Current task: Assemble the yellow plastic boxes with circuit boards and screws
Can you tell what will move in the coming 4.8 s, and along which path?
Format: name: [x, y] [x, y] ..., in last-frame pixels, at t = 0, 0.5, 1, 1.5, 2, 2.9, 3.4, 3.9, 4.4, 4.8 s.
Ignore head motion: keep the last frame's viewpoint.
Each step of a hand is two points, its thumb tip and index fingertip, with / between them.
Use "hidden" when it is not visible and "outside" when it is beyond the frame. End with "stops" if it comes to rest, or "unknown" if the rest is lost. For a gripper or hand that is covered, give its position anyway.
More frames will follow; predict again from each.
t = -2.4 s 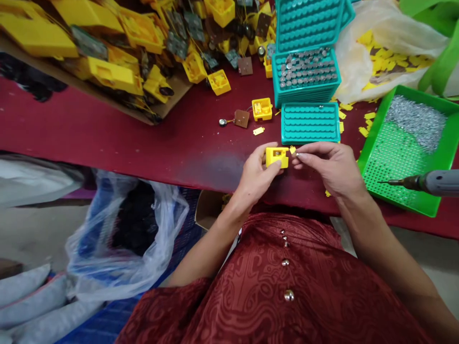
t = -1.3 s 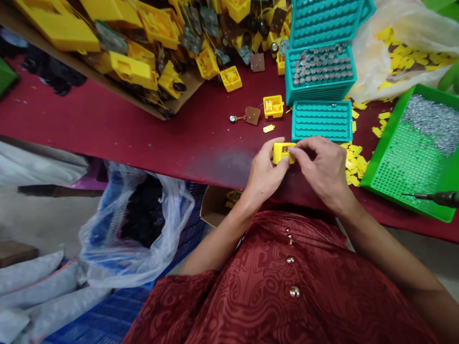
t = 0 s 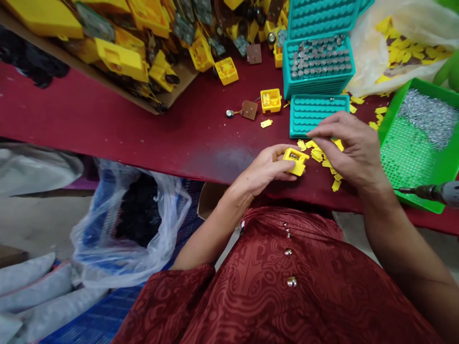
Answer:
yellow plastic box: [295, 161] [283, 148] [279, 149] [269, 143] [275, 143] [283, 147] [290, 148] [292, 153] [292, 161] [271, 150]
left hand: [298, 166]/[301, 154] [288, 141]/[284, 137] [281, 141]/[280, 138] [274, 137]/[271, 132] [276, 137]/[275, 130] [285, 155]/[285, 136] [297, 150]/[290, 136] [295, 152]/[295, 142] [301, 164]/[298, 152] [280, 151]/[275, 140]
right hand: [314, 135]/[305, 140] [339, 104]/[333, 109] [332, 100]/[326, 104] [309, 120]/[308, 117] [319, 119]/[312, 124] [287, 148]/[295, 141] [290, 147]/[299, 134] [303, 151]/[304, 152] [306, 150]/[302, 155] [312, 130]/[311, 138]

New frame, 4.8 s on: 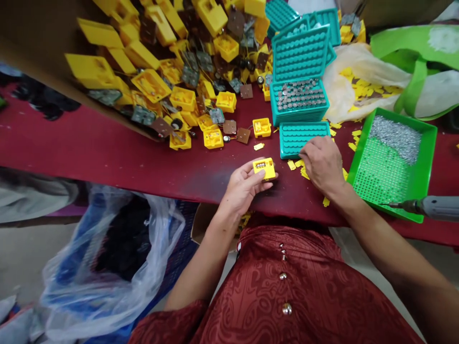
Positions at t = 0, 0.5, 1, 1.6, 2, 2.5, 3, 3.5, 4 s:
yellow plastic box: [264, 169] [262, 162] [263, 166] [265, 168] [265, 169] [264, 171] [268, 168] [281, 168] [282, 172]
empty teal battery tray: [304, 139] [326, 1] [298, 58] stops
small yellow battery cover: hidden hidden hidden [292, 164] [291, 162] [293, 162] [297, 162] [284, 166] [283, 167]
left hand: [272, 170]/[267, 159] [269, 166]/[262, 155] [268, 166]/[264, 156] [269, 169]/[265, 157] [270, 171]/[265, 159] [271, 172]/[263, 160] [276, 167]/[267, 156] [283, 172]/[282, 157] [286, 168]/[284, 163]
right hand: [301, 149]/[300, 156] [326, 36]/[321, 45] [312, 114]/[308, 117] [294, 153]/[290, 156] [293, 162]/[293, 164] [286, 166]/[281, 169] [304, 160]/[300, 161] [289, 167]/[287, 168] [286, 168]/[295, 165]

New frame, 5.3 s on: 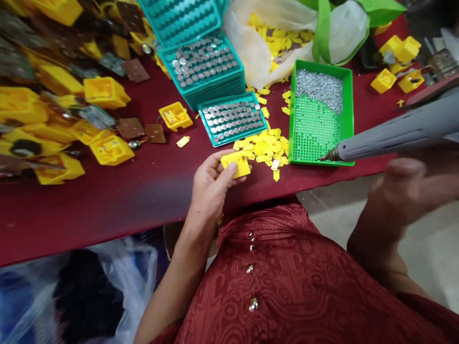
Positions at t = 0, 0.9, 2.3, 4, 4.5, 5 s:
yellow plastic box: [236, 165] [246, 161] [262, 164] [248, 163] [297, 127] [265, 140]
small yellow battery cover: [235, 159] [245, 155] [261, 158] [245, 158] [255, 147] [265, 134]
grey electric screwdriver: [400, 131] [399, 91] hidden [326, 123] [372, 120] [421, 116]
left hand: [241, 162]/[233, 154] [254, 155]/[243, 150] [270, 161]/[261, 154] [253, 160]/[246, 152] [310, 133]/[301, 120] [282, 132]/[263, 130]
right hand: [334, 161]/[335, 132] [402, 75]/[374, 83] unknown

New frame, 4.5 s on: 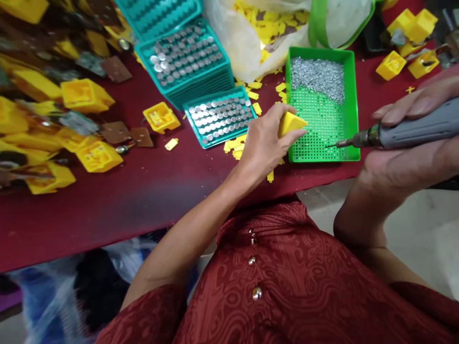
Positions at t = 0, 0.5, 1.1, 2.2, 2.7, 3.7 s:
yellow plastic box: [292, 124] [256, 140] [249, 158] stops
small yellow battery cover: [246, 147] [256, 134] [249, 152] stops
grey electric screwdriver: [369, 118] [438, 107] hidden [429, 113] [428, 112] [432, 112]
left hand: [306, 130]/[297, 115] [273, 132]/[255, 129] [265, 150]/[249, 145] [264, 150]/[248, 146] [265, 151]/[248, 146] [258, 153]/[248, 149]

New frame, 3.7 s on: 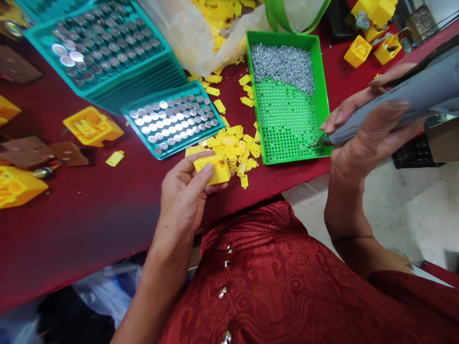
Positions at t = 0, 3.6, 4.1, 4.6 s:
yellow plastic box: [213, 169] [240, 183] [157, 260] hidden
left hand: [219, 161]/[212, 155] [241, 182]/[245, 176] [163, 262]/[171, 239] [133, 266]/[143, 270]

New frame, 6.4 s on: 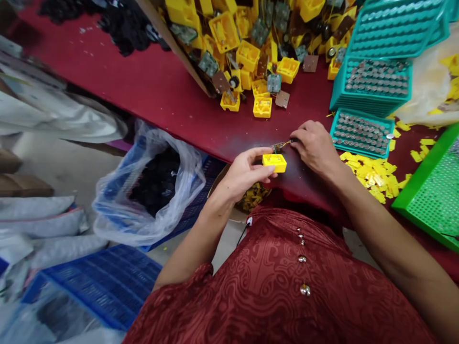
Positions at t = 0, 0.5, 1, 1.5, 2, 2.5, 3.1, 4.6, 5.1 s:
yellow plastic box: [274, 163] [283, 152] [290, 150] [312, 151] [302, 188] [304, 184] [304, 177] [319, 176] [322, 185]
brown circuit board: [277, 149] hidden hidden hidden [304, 174] [305, 170] [311, 162] [339, 162] [346, 173]
small round wired buzzer: [293, 140] hidden hidden hidden [324, 175] [321, 178] [331, 175] [321, 181] hidden
left hand: [279, 168]/[273, 153] [272, 145]/[292, 153] [272, 147]/[301, 151] [294, 146]/[326, 157] [314, 200]/[300, 181] [313, 199]/[304, 176] [304, 157]/[316, 171] [348, 183]/[333, 167] [349, 186]/[338, 181]
right hand: [293, 140]/[288, 141] [298, 140]/[293, 142] [303, 144]/[301, 147] [326, 162]/[321, 167] [329, 172]/[328, 177] [326, 179]/[322, 179] [336, 176]/[331, 174] [353, 187]/[349, 179] [372, 182]/[364, 169]

